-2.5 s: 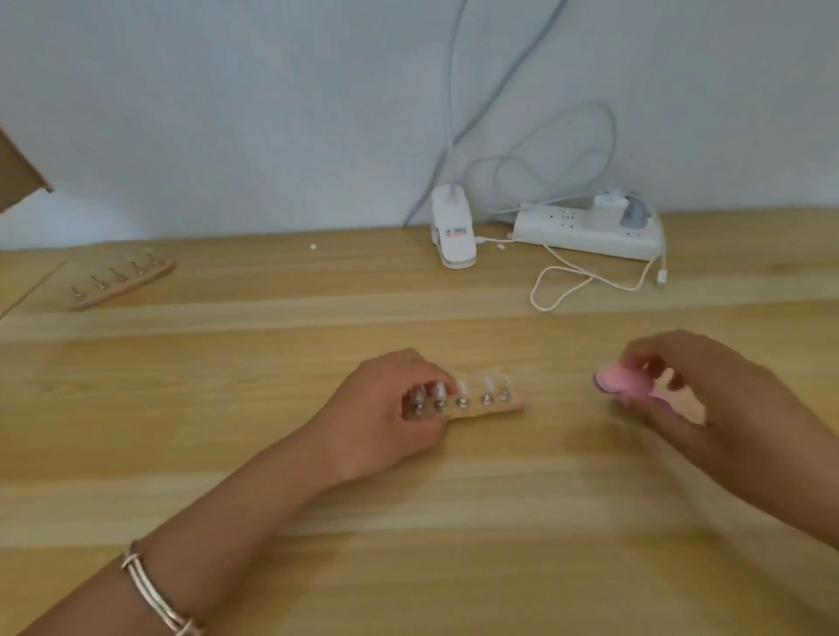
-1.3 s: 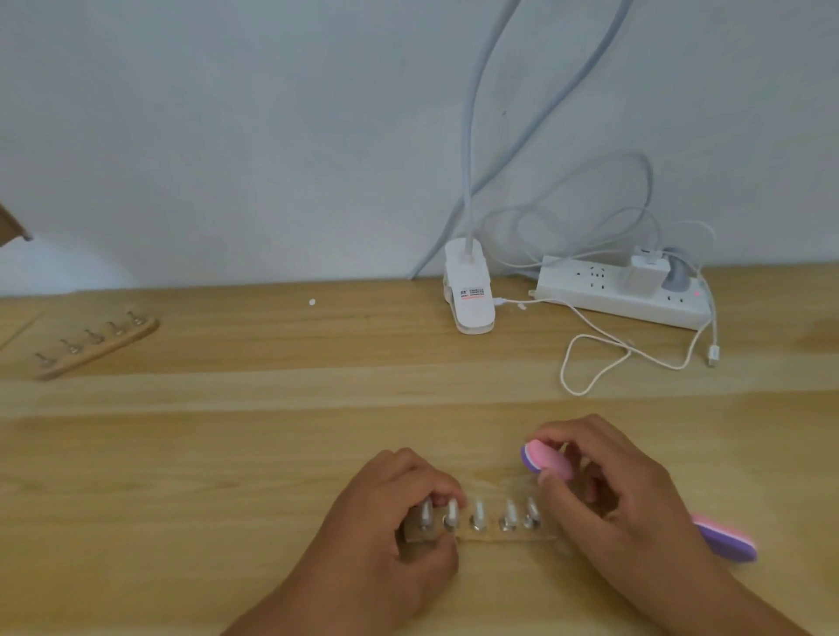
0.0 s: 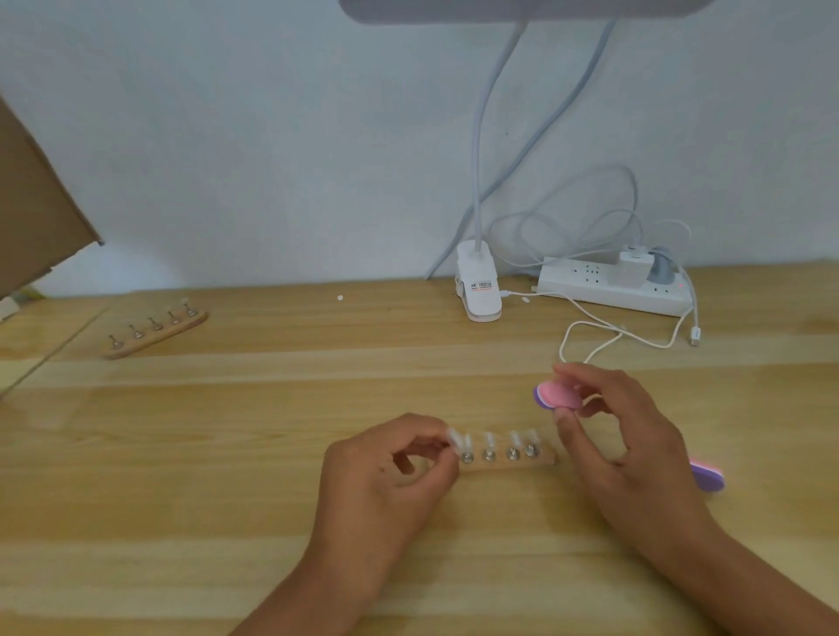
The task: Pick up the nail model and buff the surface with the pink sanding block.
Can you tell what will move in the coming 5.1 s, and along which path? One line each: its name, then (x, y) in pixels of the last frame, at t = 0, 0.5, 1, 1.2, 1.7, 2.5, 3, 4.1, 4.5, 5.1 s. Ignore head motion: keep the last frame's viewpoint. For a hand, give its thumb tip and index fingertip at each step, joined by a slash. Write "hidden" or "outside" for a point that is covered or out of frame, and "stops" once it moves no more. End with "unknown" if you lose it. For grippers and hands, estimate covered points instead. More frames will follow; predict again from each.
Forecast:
pink and purple sanding block: (558, 395) (507, 448) (506, 459) (510, 455) (514, 447) (501, 463) (498, 474) (492, 473) (503, 447) (509, 445)
small metal nail holder peg: (448, 445) hidden hidden hidden (484, 463) hidden hidden hidden (481, 473) (479, 464)
clear artificial nail tip: (454, 438) hidden hidden hidden (491, 460) hidden hidden hidden (488, 469) (486, 462)
left hand: (450, 451)/(464, 448) (501, 459)/(514, 450) (502, 471)/(514, 459) (500, 469)/(509, 460) (489, 466)/(506, 456) (486, 467)/(499, 458) (495, 472)/(514, 466) (497, 472)/(508, 470) (481, 475)/(498, 468) (496, 471)/(501, 460)
right hand: (557, 411)/(551, 378) (526, 448)/(504, 421) (520, 459)/(501, 436) (527, 456)/(506, 429) (530, 448)/(512, 421) (522, 461)/(497, 439) (522, 469)/(499, 440) (515, 464)/(494, 437) (524, 450)/(503, 426) (528, 449)/(504, 425)

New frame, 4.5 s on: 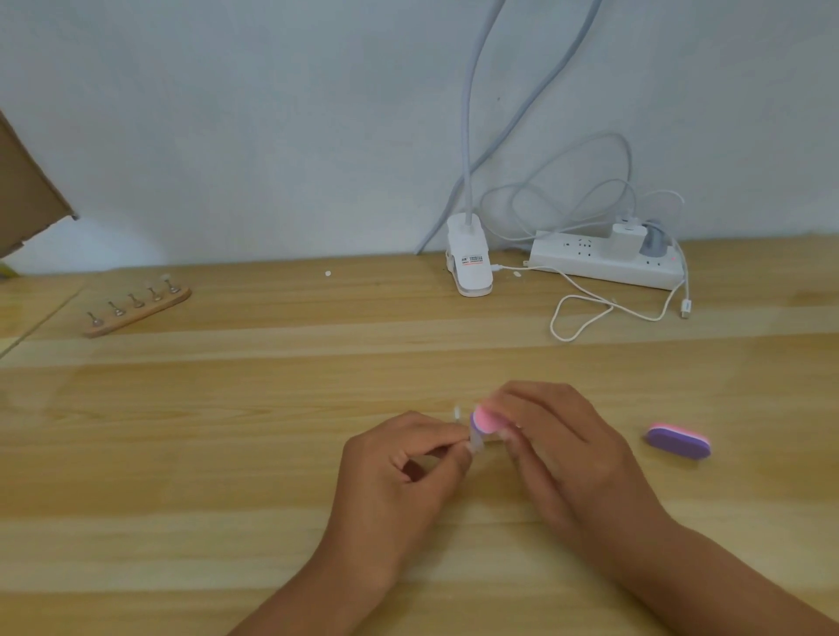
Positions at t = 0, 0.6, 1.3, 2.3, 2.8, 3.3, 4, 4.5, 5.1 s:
pink and purple sanding block: (492, 418) (497, 415) (480, 450) (475, 448) (492, 422) (481, 434) (477, 436) (491, 416) (484, 426)
small metal nail holder peg: (469, 443) (467, 434) hidden hidden (457, 428) hidden hidden (466, 431) hidden
clear artificial nail tip: (476, 439) (478, 424) hidden hidden (469, 415) hidden hidden (484, 422) hidden
left hand: (469, 445)/(486, 438) (484, 440)/(489, 430) (490, 442)/(494, 427) (473, 439)/(487, 428) (463, 431)/(482, 426) (469, 437)/(486, 429) (482, 432)/(491, 422) (474, 436)/(490, 422) (480, 448)/(490, 433)
right hand: (513, 420)/(492, 397) (516, 419)/(493, 396) (504, 436)/(479, 415) (497, 436)/(475, 424) (514, 420)/(492, 407) (499, 428)/(482, 412) (497, 429)/(476, 412) (513, 416)/(489, 398) (511, 423)/(480, 409)

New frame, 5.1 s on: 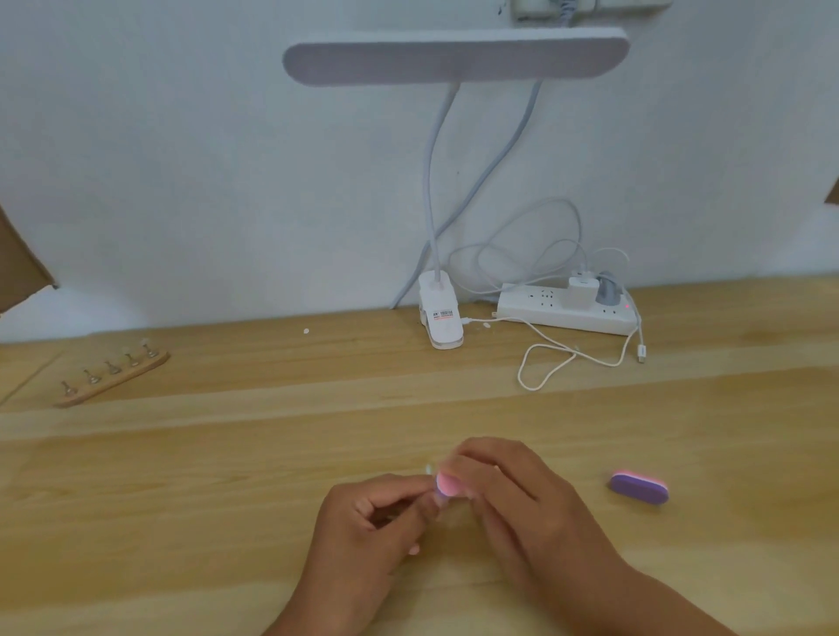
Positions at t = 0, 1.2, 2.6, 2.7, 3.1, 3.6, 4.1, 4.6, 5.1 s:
pink and purple sanding block: (452, 483) (462, 463) (479, 463) (519, 429) (372, 378) (342, 382) (498, 487) (493, 532) (492, 532)
small metal nail holder peg: hidden (438, 490) (431, 481) (411, 475) (363, 461) (353, 459) (423, 481) (423, 488) (420, 493)
clear artificial nail tip: hidden (438, 490) (343, 427) (343, 427) (343, 427) (376, 448) (410, 469) (406, 480) (405, 488)
left hand: (447, 506)/(457, 490) (447, 495)/(458, 483) (428, 476)/(442, 514) (408, 465)/(426, 507) (365, 470)/(377, 470) (357, 471)/(365, 463) (428, 497)/(429, 484) (435, 503)/(433, 485) (436, 503)/(437, 486)
right hand: (478, 478)/(449, 465) (484, 467)/(459, 443) (494, 468)/(479, 446) (519, 446)/(511, 424) (341, 395)/(342, 393) (326, 385)/(334, 391) (442, 463)/(437, 471) (442, 472)/(437, 473) (433, 490)/(426, 482)

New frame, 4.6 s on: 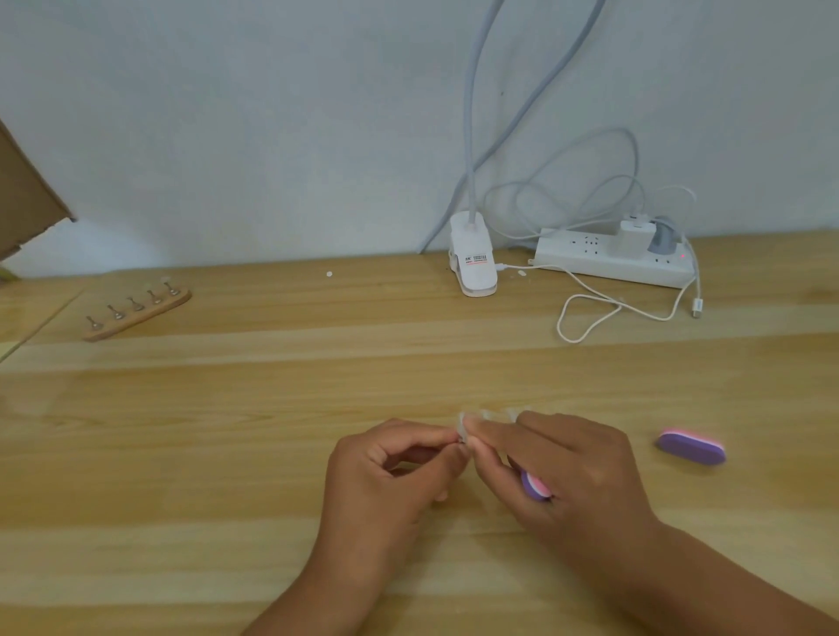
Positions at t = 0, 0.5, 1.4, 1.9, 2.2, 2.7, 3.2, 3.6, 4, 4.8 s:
pink and purple sanding block: (536, 485) (534, 485) (544, 460) (568, 419) (498, 443) (481, 438) (476, 451) (486, 434) (481, 442) (478, 439)
clear artificial nail tip: (464, 428) (461, 436) (473, 451) (470, 436) hidden hidden hidden (481, 457) hidden hidden
left hand: (474, 453)/(471, 435) (474, 453)/(476, 435) (477, 458)/(477, 443) (474, 452)/(471, 433) (485, 460)/(488, 446) (485, 455)/(486, 442) (481, 462)/(484, 445) (480, 460)/(486, 452) (493, 454)/(487, 449) (479, 469)/(483, 453)
right hand: (482, 422)/(475, 422) (471, 439)/(462, 431) (467, 454)/(459, 432) (563, 429)/(554, 416) (510, 451)/(479, 413) (505, 440)/(478, 413) (500, 444)/(473, 419) (505, 432)/(485, 407) (505, 437)/(480, 409) (507, 430)/(476, 417)

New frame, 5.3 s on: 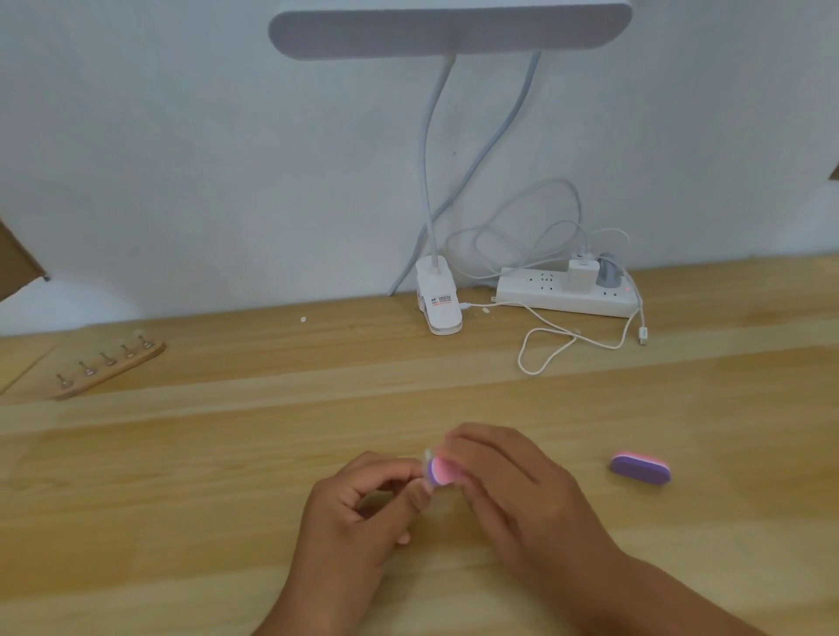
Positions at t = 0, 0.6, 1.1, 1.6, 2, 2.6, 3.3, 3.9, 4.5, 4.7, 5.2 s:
pink and purple sanding block: (444, 469) (453, 457) (444, 472) (430, 492) (445, 468) (439, 479) (448, 467) (433, 492) (448, 470) (445, 477) (435, 474)
left hand: (447, 481)/(440, 480) (432, 489)/(440, 474) (439, 495)/(444, 481) (451, 491)/(447, 480) (437, 485)/(445, 474) (427, 481)/(448, 477) (417, 470)/(439, 496) stops
right hand: (464, 462)/(442, 444) (470, 455)/(449, 435) (467, 463)/(443, 448) (460, 472)/(430, 461) (470, 458)/(443, 447) (469, 462)/(440, 459) (471, 462)/(443, 446) (459, 477)/(429, 460) (467, 464)/(444, 450) (469, 465)/(440, 458) (456, 471)/(437, 449)

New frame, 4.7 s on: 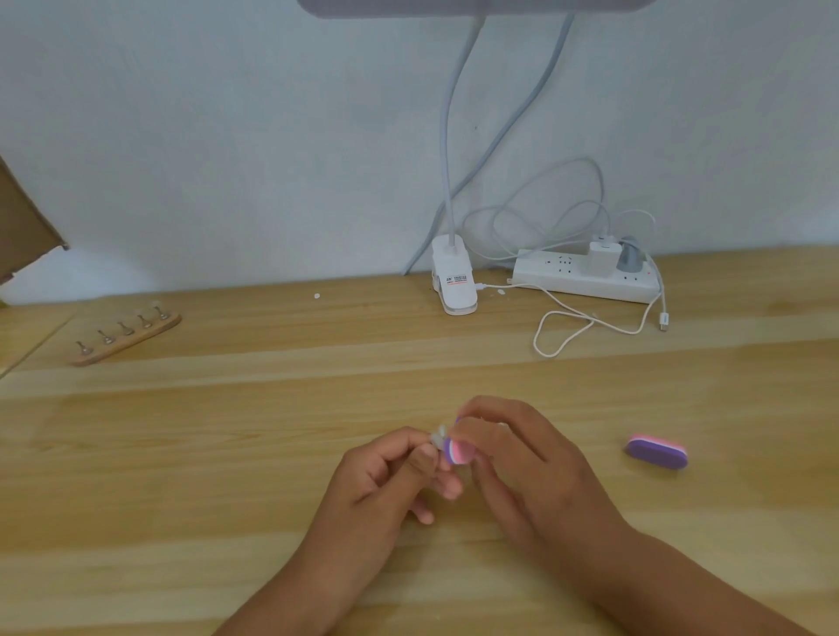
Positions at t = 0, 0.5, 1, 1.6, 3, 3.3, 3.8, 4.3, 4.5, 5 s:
pink and purple sanding block: (460, 451) (451, 448) (457, 432) (459, 433) (441, 460) (445, 454) (445, 463) (471, 428) (456, 452) (454, 454)
left hand: (433, 448)/(456, 466) (436, 447)/(457, 459) (445, 447)/(465, 452) (445, 454)/(458, 442) (459, 470)/(459, 451) (464, 470)/(460, 449) (464, 474)/(458, 451) (450, 463)/(448, 451) (457, 468)/(451, 450) (453, 467)/(456, 452)
right hand: (484, 441)/(456, 433) (471, 445)/(453, 423) (489, 433)/(459, 408) (489, 428)/(459, 411) (478, 455)/(437, 431) (485, 448)/(441, 433) (483, 452)/(445, 431) (494, 427)/(465, 408) (486, 442)/(451, 434) (480, 446)/(451, 435)

